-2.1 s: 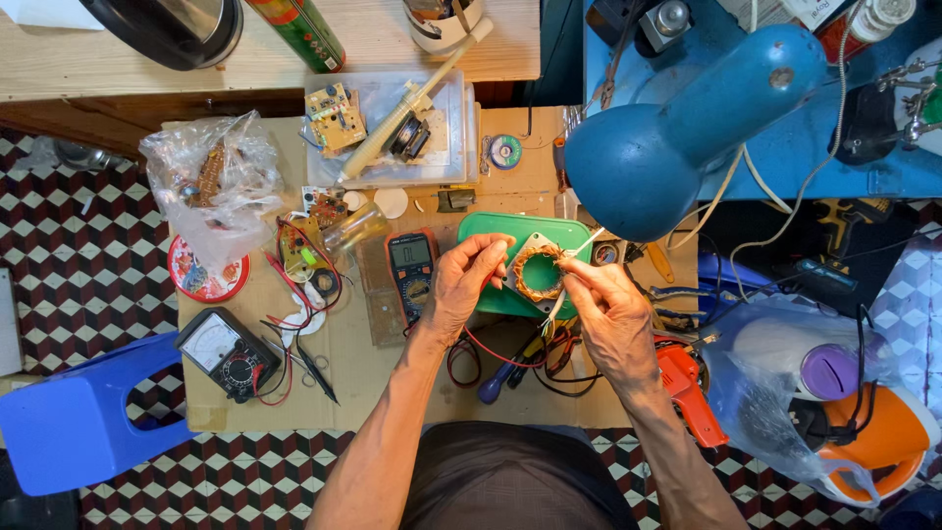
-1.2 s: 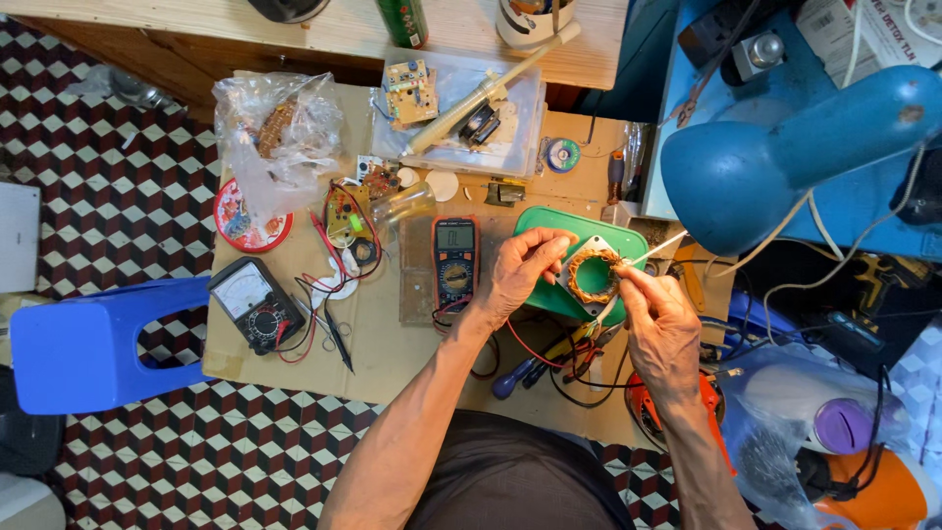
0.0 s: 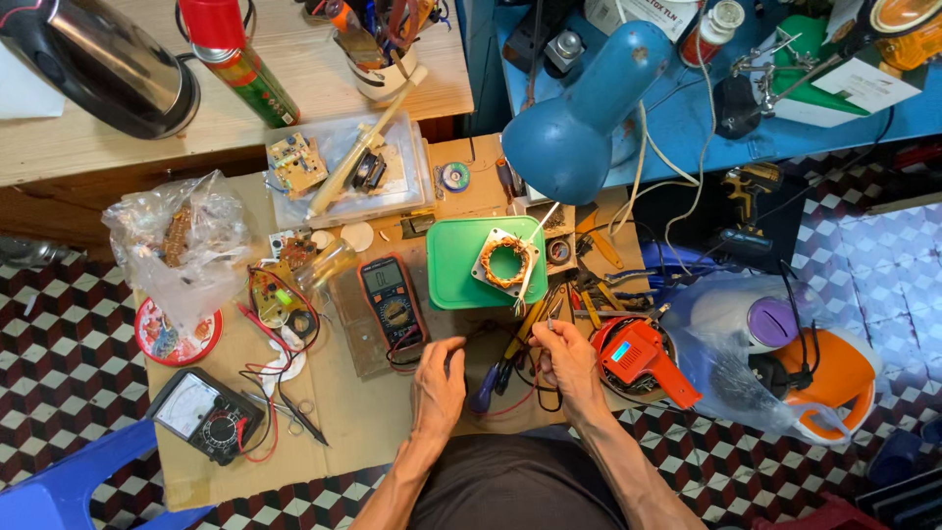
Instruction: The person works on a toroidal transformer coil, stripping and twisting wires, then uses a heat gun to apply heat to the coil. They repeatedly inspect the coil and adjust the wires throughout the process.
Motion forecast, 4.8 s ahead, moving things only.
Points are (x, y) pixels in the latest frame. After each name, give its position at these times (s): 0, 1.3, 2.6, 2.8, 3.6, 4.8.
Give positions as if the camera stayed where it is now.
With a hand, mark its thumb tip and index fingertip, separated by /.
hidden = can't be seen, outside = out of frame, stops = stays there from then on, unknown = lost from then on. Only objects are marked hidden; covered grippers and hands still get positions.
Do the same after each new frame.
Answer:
left hand: (459, 351)/(459, 339) (503, 280)/(491, 264) (507, 277)/(501, 270) (510, 273)/(502, 272) (511, 262)/(504, 265) (497, 259)/(497, 254)
right hand: (541, 328)/(536, 333) (566, 278)/(568, 282) (531, 270)/(525, 256) (521, 270)/(522, 261) (539, 241)/(527, 239) (533, 247)/(519, 241)

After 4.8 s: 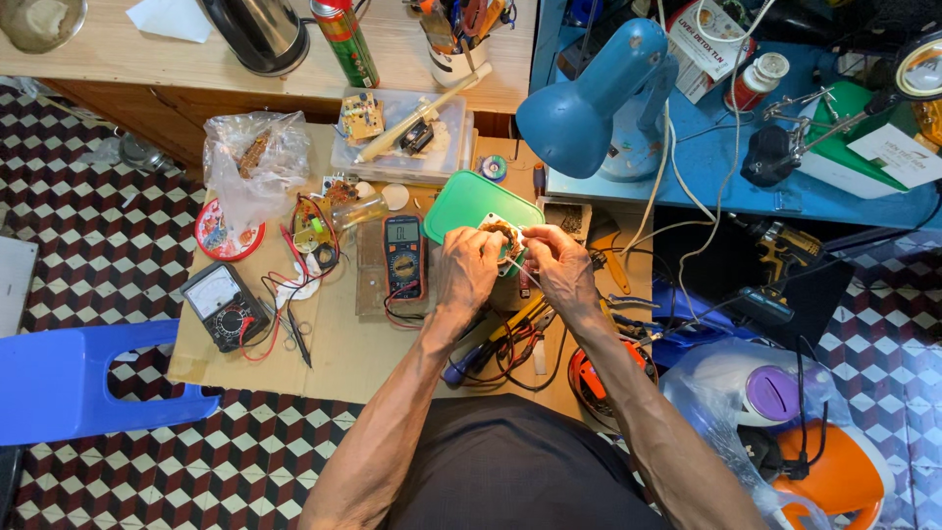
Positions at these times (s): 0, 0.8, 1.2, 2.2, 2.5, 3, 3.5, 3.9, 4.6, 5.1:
left hand: (496, 240)/(500, 240) (469, 263)/(463, 259) (453, 348)/(434, 335) (503, 358)/(498, 353) (498, 363)/(492, 358) (492, 357)/(489, 354) (486, 356)/(480, 353) stops
right hand: (532, 240)/(523, 234) (609, 244)/(601, 253) (558, 267)/(558, 264) (539, 284)/(544, 287) (549, 275)/(549, 285) (552, 273)/(551, 269) (563, 277)/(564, 283) (562, 268)/(564, 282) (567, 271)/(567, 291) (559, 275)/(570, 275)

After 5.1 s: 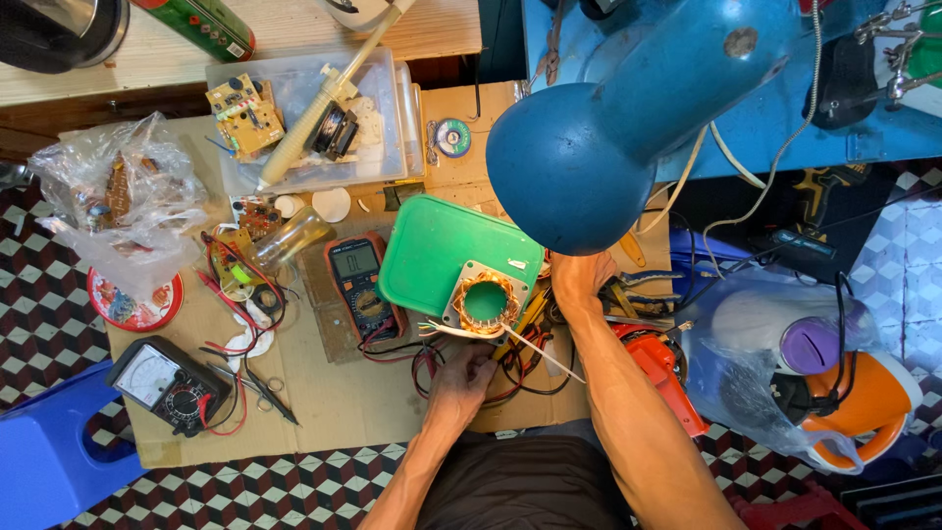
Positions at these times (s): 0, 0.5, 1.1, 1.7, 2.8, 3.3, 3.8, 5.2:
copper-wound stator coil with white leads: (486, 302) (486, 302) (486, 302) (486, 302) (441, 279) (436, 265) (440, 265) (431, 260)
small piece of insulating sleeve: hidden hidden (580, 309) (561, 426) (585, 370) (557, 326) (512, 244) (452, 263)
left hand: (491, 363)/(488, 352) (487, 364)/(483, 351) (514, 377)/(510, 362) (549, 435)/(559, 422) (482, 321)/(446, 297) (458, 300)/(448, 282) (446, 300)/(441, 274) (444, 266)/(446, 268)
right hand: (562, 235)/(575, 231) (583, 242)/(573, 253) (585, 322)/(585, 318) (574, 437)/(565, 423) (599, 372)/(593, 350) (577, 326)/(564, 317) (524, 249)/(509, 232) (451, 264)/(456, 254)

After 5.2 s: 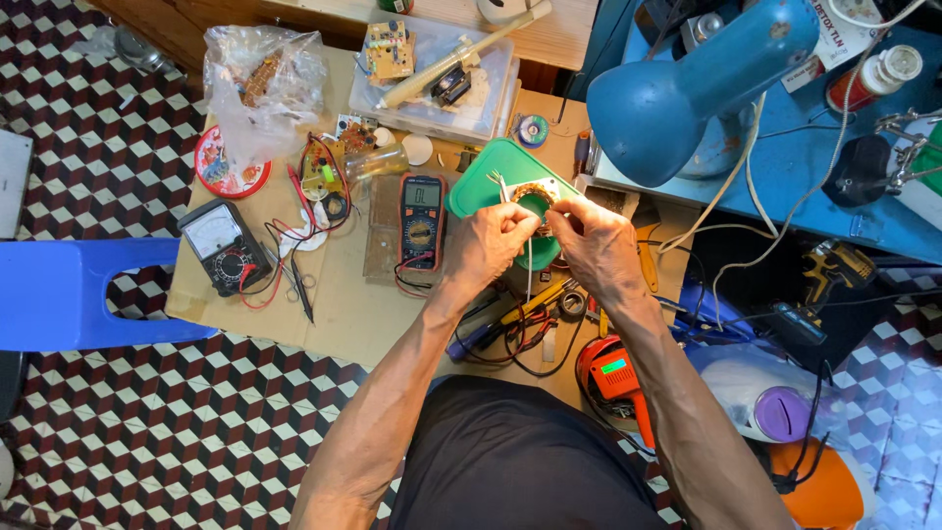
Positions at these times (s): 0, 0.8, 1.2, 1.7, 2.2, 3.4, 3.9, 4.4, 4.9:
left hand: (534, 222)/(529, 229) (542, 216)/(544, 219) (540, 207)/(543, 197) (551, 205)/(553, 190) (549, 209)/(545, 206) (551, 211)/(551, 205) (551, 216)/(551, 207) (553, 219)/(554, 211) (555, 219)/(553, 216)
right hand: (551, 213)/(554, 210) (559, 222)/(564, 217) (564, 207)/(570, 205) (554, 197)/(558, 199) (574, 212)/(569, 216) (569, 217)/(569, 210) (570, 217)/(567, 215) (568, 217)/(565, 217) (574, 207)/(563, 218)

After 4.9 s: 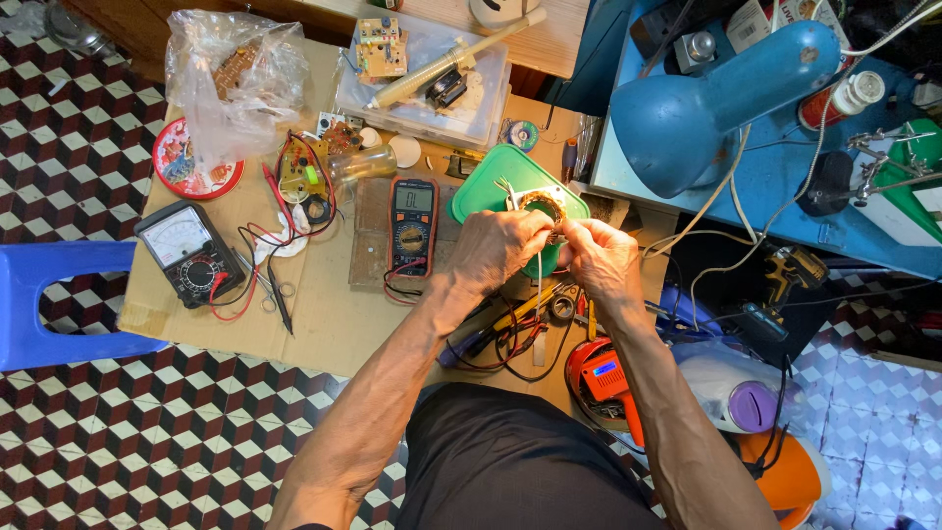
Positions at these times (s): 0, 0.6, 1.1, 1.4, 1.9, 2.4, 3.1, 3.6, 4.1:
right hand: (567, 221)/(555, 231) (562, 222)/(560, 237) (563, 220)/(561, 232) (563, 222)/(560, 233) (557, 236)/(557, 239) (554, 237)/(557, 221) (553, 235)/(549, 220) stops

